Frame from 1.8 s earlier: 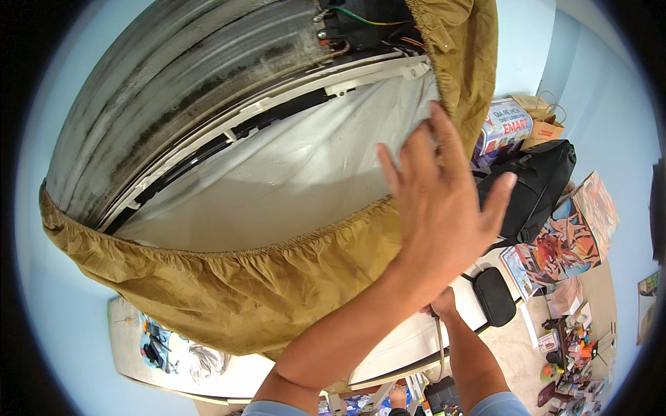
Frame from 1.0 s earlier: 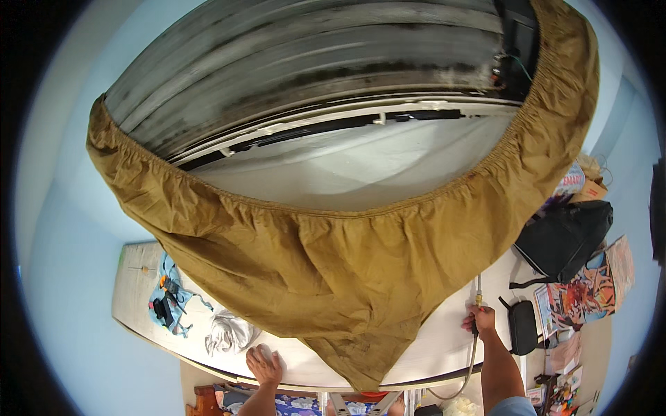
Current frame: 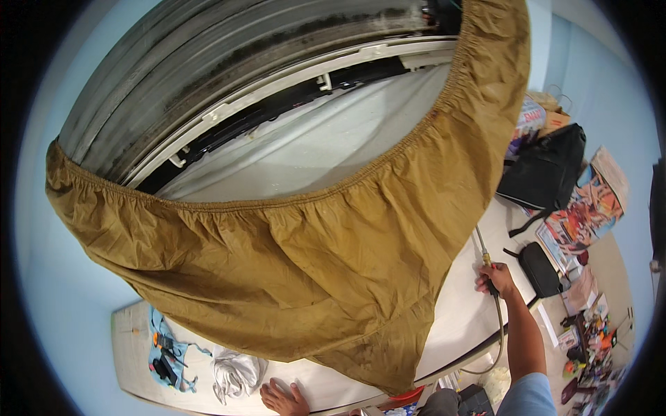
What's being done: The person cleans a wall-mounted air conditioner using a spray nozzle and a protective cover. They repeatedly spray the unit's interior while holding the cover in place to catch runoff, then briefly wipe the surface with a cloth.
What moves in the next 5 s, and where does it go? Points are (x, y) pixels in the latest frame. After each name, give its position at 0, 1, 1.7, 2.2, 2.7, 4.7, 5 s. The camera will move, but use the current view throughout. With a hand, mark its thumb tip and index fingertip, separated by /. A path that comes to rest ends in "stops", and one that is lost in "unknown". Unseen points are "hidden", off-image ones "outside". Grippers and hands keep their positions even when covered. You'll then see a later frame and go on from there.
olive-brown protective cover: (328, 265) (304, 251) (286, 266) (266, 252) (277, 250) (338, 237) (309, 236)
metal spray nozzle with hose: (486, 259) (465, 288) (484, 280) (483, 281) (483, 285) (453, 286) (442, 285)
left hand: (296, 383)/(271, 379) (236, 255)/(204, 198) (153, 304)/(141, 284) (149, 285)/(132, 265) (147, 284)/(130, 266) (153, 273)/(157, 262) (288, 349)/(294, 337)
right hand: (482, 267)/(483, 275) (458, 290)/(455, 298) (480, 280)/(478, 290) (481, 281)/(478, 294) (480, 282)/(478, 292) (448, 294)/(444, 299) (435, 299)/(434, 299)

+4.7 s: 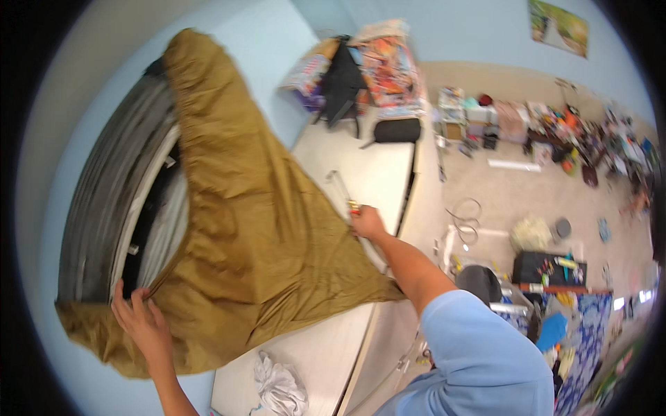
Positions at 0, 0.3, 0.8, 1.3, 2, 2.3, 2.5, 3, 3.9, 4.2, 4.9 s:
olive-brown protective cover: (245, 244) (239, 265) stops
metal spray nozzle with hose: (353, 206) (336, 210) (358, 200) (360, 194) (359, 190) (361, 190) (357, 193) (360, 188) (363, 186) (376, 182) (353, 195)
left hand: (144, 303)/(141, 289) (284, 337)/(276, 324) (306, 394)/(281, 389) (277, 386)/(286, 390) (298, 386)/(286, 384) (286, 378)/(283, 383) (286, 381)/(282, 388) outside outside outside outside
right hand: (355, 213)/(359, 219) (341, 221)/(346, 224) (356, 207)/(359, 210) (358, 197)/(363, 202) (359, 193)/(365, 199) (360, 192)/(365, 198) (356, 194)/(361, 201) (359, 188)/(364, 195) (361, 188)/(367, 193) (374, 181)/(379, 188) (354, 203)/(360, 205)

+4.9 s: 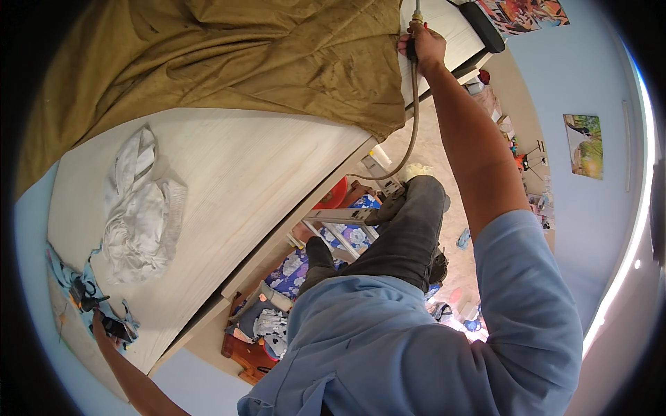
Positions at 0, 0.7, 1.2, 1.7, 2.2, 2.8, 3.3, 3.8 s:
metal spray nozzle with hose: (417, 18) (419, 19) (432, 13) (431, 8) (429, 14) (423, 16) (423, 16) (416, 20)
black smartphone: (112, 327) (113, 329) (117, 318) (112, 322) (106, 330) (99, 342) (94, 344) (112, 322)
left hand: (95, 309)/(103, 321) (105, 318)/(108, 330) (112, 304)/(107, 330) (106, 311)/(106, 320) (121, 319)/(100, 351) (113, 324)/(95, 368) (107, 325)/(89, 360) (117, 311)/(112, 327)
right hand: (411, 24)/(407, 31) (415, 20)/(409, 28) (427, 16)/(427, 22) (427, 10)/(428, 17) (424, 15)/(424, 26) (421, 15)/(420, 27) (421, 16)/(418, 25) (415, 22)/(409, 28)

